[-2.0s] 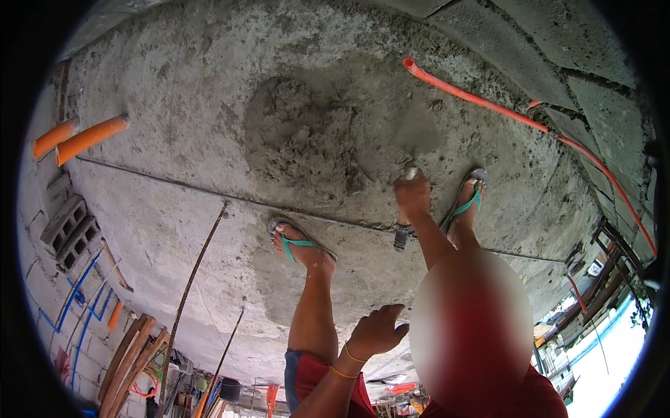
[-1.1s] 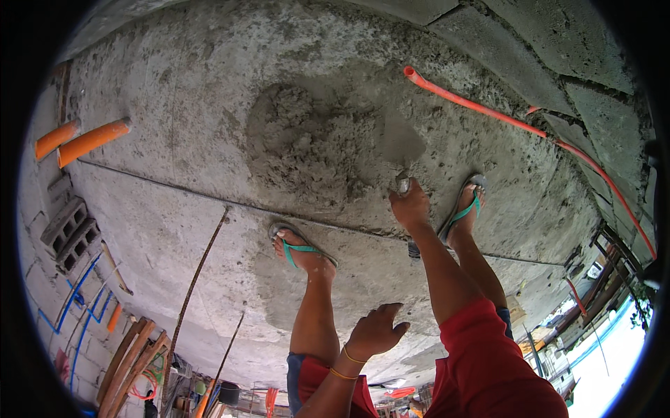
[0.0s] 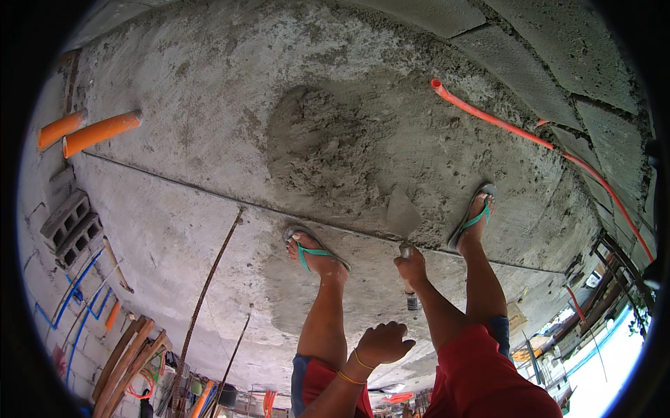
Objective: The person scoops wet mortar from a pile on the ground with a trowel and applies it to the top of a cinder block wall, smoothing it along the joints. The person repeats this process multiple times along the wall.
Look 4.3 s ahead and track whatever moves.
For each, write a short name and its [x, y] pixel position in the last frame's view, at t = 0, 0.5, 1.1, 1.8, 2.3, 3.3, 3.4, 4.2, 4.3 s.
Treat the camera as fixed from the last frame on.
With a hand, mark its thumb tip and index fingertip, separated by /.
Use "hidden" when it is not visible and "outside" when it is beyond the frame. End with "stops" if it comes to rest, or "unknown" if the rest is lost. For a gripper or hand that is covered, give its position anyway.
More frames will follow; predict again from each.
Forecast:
masonry trowel with wooden handle: [406, 243] [381, 206] [407, 244] [396, 241] hidden hidden hidden [452, 272] [415, 246]
left hand: [412, 343]/[401, 332] [416, 336]/[407, 317] [417, 338]/[408, 319] [382, 349]/[375, 329] [230, 370]/[227, 356] outside/[292, 415] outside/[294, 417] [377, 377]/[371, 357] [387, 345]/[382, 327]
right hand: [389, 254]/[394, 247] [379, 226]/[391, 204] [396, 251]/[402, 248] [378, 266]/[399, 238] unknown

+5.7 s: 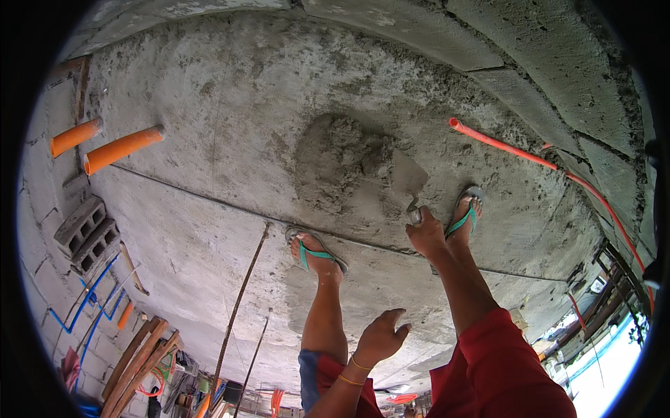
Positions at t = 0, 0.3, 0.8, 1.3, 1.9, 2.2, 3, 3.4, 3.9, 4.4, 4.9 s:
masonry trowel with wooden handle: [414, 207] [428, 205] [419, 237] [378, 216] hidden hidden hidden hidden hidden hidden hidden
left hand: [408, 325]/[403, 310] [402, 330]/[397, 315] [395, 331]/[389, 316] [381, 329]/[376, 315] [292, 375]/[290, 363] [304, 398]/[303, 388] outside/[306, 416] outside outside outside outside
right hand: [409, 229]/[419, 216] [415, 220]/[426, 208] [401, 246]/[407, 240] [375, 236]/[379, 227] unknown

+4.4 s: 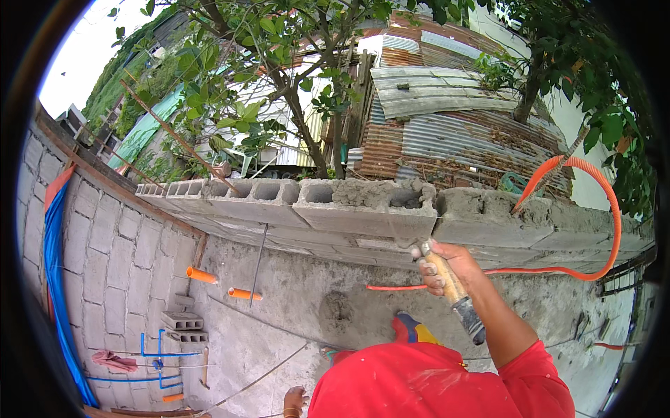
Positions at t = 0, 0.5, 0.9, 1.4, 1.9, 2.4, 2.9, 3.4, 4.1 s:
masonry trowel with wooden handle: [422, 251] [359, 218] [412, 230] [397, 258] [354, 342] [350, 329] [364, 324] [361, 328] [355, 324]
left hand: [303, 389]/[302, 387] [285, 379]/[287, 379] [290, 389]/[290, 388] [296, 373]/[295, 372] [313, 370]/[323, 372] [310, 371]/[326, 371] [309, 367]/[325, 368] [306, 365]/[322, 367] [305, 366]/[317, 367]
right hand: [427, 239]/[412, 254] [363, 203]/[357, 214] [423, 222]/[410, 231] [404, 254]/[391, 263] [350, 346]/[360, 342] [347, 335]/[355, 333] [363, 331]/[370, 330] [358, 333]/[363, 332] [356, 332]/[358, 327]

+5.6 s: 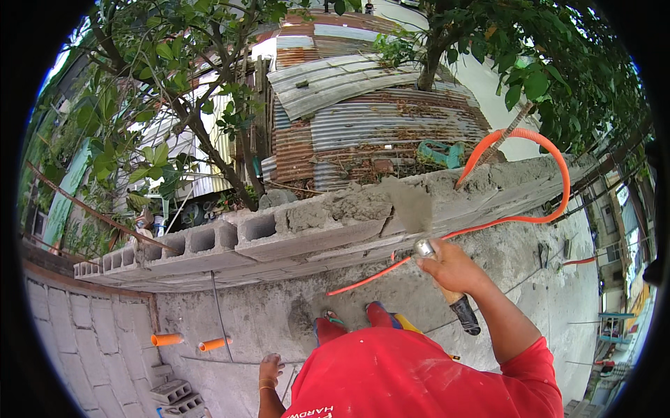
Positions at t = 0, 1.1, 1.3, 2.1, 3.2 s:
masonry trowel with wooden handle: [424, 248] [417, 227] [423, 226] [432, 229] [289, 221]
left hand: [277, 356]/[278, 354] [284, 327]/[285, 325] [288, 325]/[289, 323] [296, 363]/[296, 363] [310, 392]/[311, 391]
right hand: [419, 259]/[428, 254] [414, 241]/[423, 229] [421, 244]/[426, 235] [433, 229]/[431, 235] [294, 232]/[295, 218]

